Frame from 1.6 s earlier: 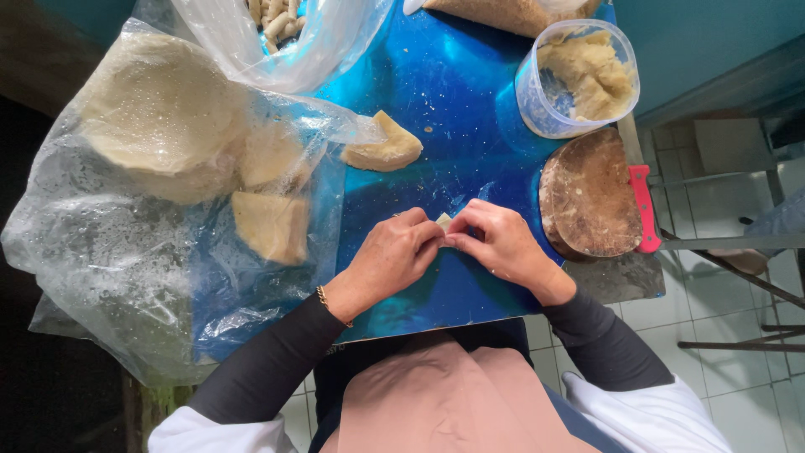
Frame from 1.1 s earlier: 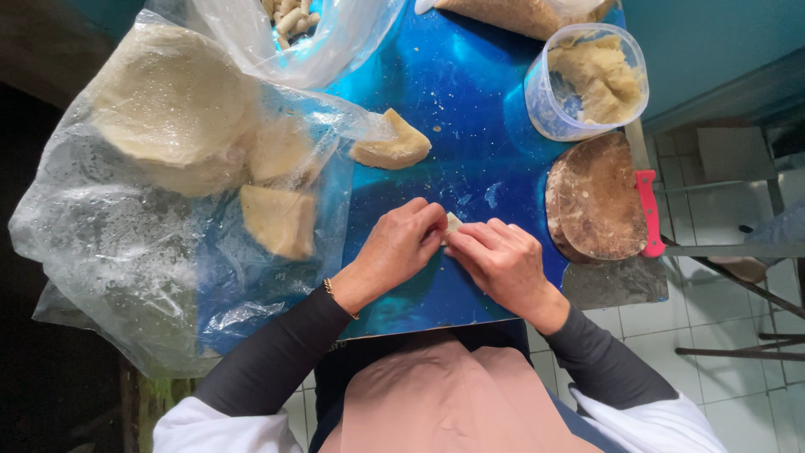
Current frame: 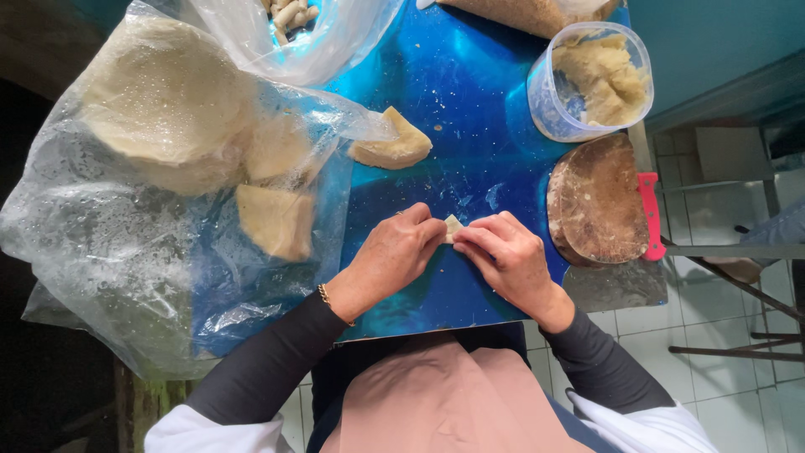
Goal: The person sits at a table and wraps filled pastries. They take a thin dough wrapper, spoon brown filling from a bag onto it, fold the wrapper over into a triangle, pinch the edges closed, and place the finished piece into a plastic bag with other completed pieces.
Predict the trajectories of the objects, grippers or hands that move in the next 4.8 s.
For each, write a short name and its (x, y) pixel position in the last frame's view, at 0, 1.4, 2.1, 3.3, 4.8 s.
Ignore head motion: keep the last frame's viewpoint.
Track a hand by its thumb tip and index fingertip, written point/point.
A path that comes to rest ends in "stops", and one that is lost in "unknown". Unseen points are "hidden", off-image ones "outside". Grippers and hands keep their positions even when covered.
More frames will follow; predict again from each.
left hand: (441, 239)/(439, 235) (442, 243)/(442, 242) (449, 231)/(446, 222) (381, 167)/(390, 179) (375, 203)/(372, 159)
right hand: (458, 245)/(461, 235) (454, 244)/(459, 233) (465, 236)/(462, 220) outside (431, 89)/(425, 93)

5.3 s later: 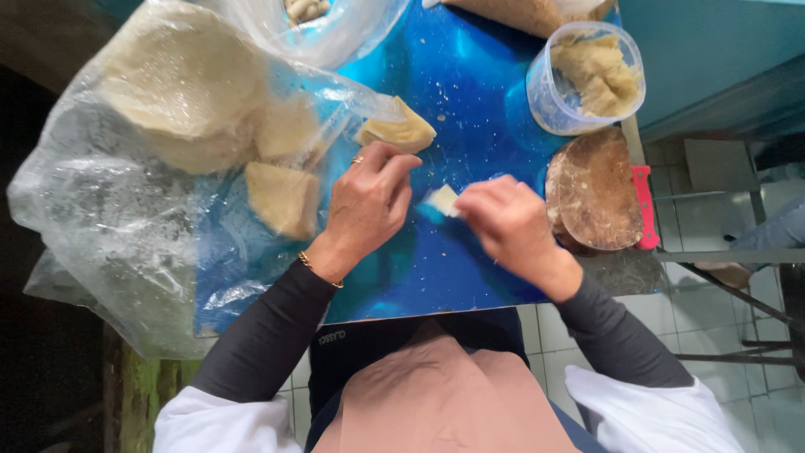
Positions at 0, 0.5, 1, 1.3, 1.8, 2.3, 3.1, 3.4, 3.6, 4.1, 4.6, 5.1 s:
thin dough wrapper: (443, 200) (448, 218) (447, 215) (448, 219) (447, 225) (449, 221) (455, 223) (454, 220) stops
left hand: (405, 184)/(416, 169) (417, 222)/(423, 222) (414, 217)/(419, 217) (419, 223)/(425, 222) (417, 235)/(418, 235) (415, 238)/(417, 237) (435, 252)/(434, 243) (432, 253)/(429, 249) (429, 247)/(428, 244) (427, 237)/(424, 235) (425, 243)/(425, 238) (422, 246)/(422, 245)
right hand: (470, 215)/(464, 206) (571, 163)/(548, 146) (581, 135)/(585, 109) (596, 120)/(599, 98) (483, 227)/(439, 209) (483, 215)/(446, 203) (483, 225)/(440, 213) (512, 187)/(478, 172) (586, 85)/(565, 72) (589, 64)/(580, 63) (473, 221)/(440, 196) (559, 151)/(580, 118)

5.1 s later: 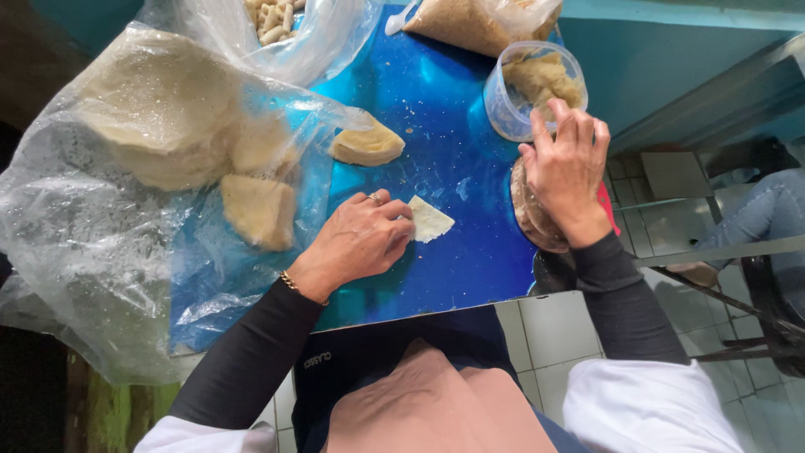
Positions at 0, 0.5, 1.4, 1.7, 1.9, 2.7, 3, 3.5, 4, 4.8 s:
small plastic spoon: hidden hidden hidden outside outside (515, 70) (445, 206) (448, 214) (460, 196) hidden
left hand: (401, 240)/(400, 239) (403, 226)/(399, 225) (405, 209)/(401, 205) (405, 201)/(399, 196) (405, 197)/(399, 191) (390, 187)/(397, 172) (405, 214)/(418, 196) (417, 243)/(438, 228) (398, 207)/(402, 200) (390, 214)/(382, 207)
right hand: (522, 145)/(536, 112) outside outside outside outside (560, 67)/(551, 72) (481, 197)/(477, 195) (484, 217)/(479, 205) (501, 186)/(493, 185) (514, 45)/(506, 41)

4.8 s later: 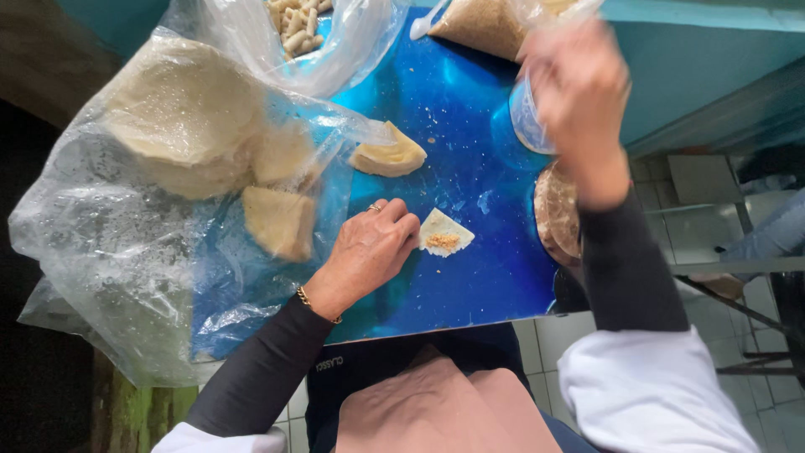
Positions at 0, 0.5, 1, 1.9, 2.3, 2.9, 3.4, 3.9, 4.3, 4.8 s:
thin dough wrapper: (443, 234) (442, 238) (443, 237) (440, 228) (440, 226) (436, 223) (439, 224) (438, 222) (441, 217) (441, 194)
left hand: (413, 241)/(405, 235) (424, 246)/(416, 242) (430, 246)/(428, 233) (443, 261)/(441, 252) (445, 245)/(440, 243) (440, 254)/(437, 245) (435, 230)/(430, 228) (436, 232)/(430, 230) (437, 230)/(432, 228) (407, 211)/(413, 205)
right hand: (549, 76)/(541, 72) (473, 248)/(478, 242) (467, 247)/(468, 230) (456, 254)/(454, 243) (454, 246)/(460, 238) (447, 241)/(451, 234) (451, 244)/(453, 237) (449, 238)/(452, 234) (454, 244)/(445, 225) (439, 202)/(435, 178)

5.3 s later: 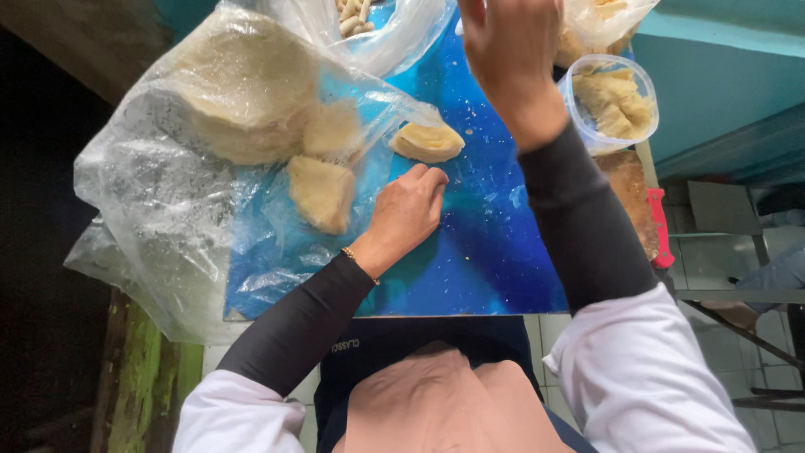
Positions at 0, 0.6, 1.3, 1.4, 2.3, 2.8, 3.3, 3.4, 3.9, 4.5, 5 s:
thin dough wrapper: hidden hidden (432, 140) (432, 140) (483, 232) (484, 229) (481, 219) (481, 220) (480, 221) (479, 223) (471, 225)
left hand: (442, 189)/(443, 186) (443, 192)/(436, 193) (419, 187)/(431, 151) (416, 188)/(432, 145) (452, 211)/(452, 204) (457, 224)/(469, 215) (448, 216)/(465, 209) (449, 217)/(465, 210) (446, 219)/(464, 212) (446, 221)/(465, 210) (447, 223)/(454, 219)
right hand: (470, 34)/(470, 31) (434, 143)/(442, 138) (434, 131)/(438, 126) (435, 133)/(438, 127) (490, 257)/(482, 236) (609, 157)/(589, 137) (605, 134)/(605, 126) (609, 125)/(611, 118) (661, 139)/(623, 122) (629, 138)/(617, 117) (507, 223)/(469, 201)

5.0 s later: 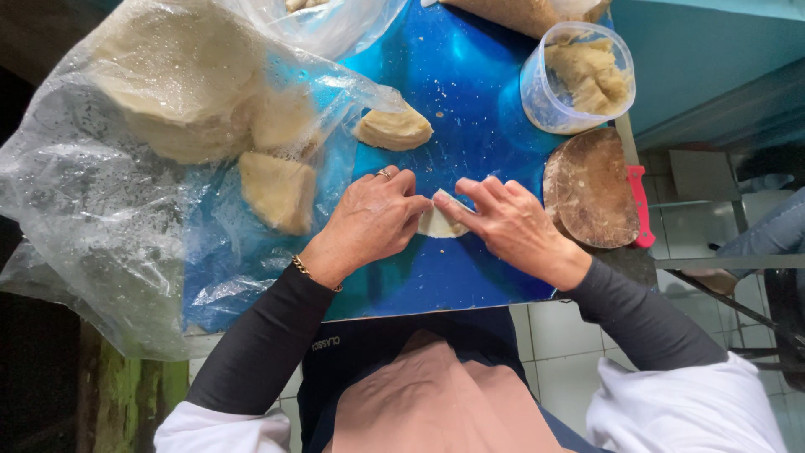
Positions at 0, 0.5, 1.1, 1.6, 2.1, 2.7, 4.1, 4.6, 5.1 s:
thin dough wrapper: (440, 219) (445, 221) (449, 220) (453, 207) (452, 186) (458, 192) (460, 213) (457, 208) (451, 201)
small plastic spoon: hidden hidden hidden outside outside outside (477, 197) (531, 150) outside
left hand: (414, 219)/(421, 213) (414, 220)/(418, 216) (414, 222)/(419, 218) (419, 210)/(423, 205) (421, 181)/(424, 176) (430, 180)/(433, 172) (438, 239)/(442, 227) (431, 216)/(433, 209) (432, 200)/(423, 196)
right hand: (478, 214)/(436, 194) (483, 216)/(441, 203) (570, 125)/(576, 87) outside outside outside (511, 182)/(508, 178) (583, 130)/(570, 133) outside

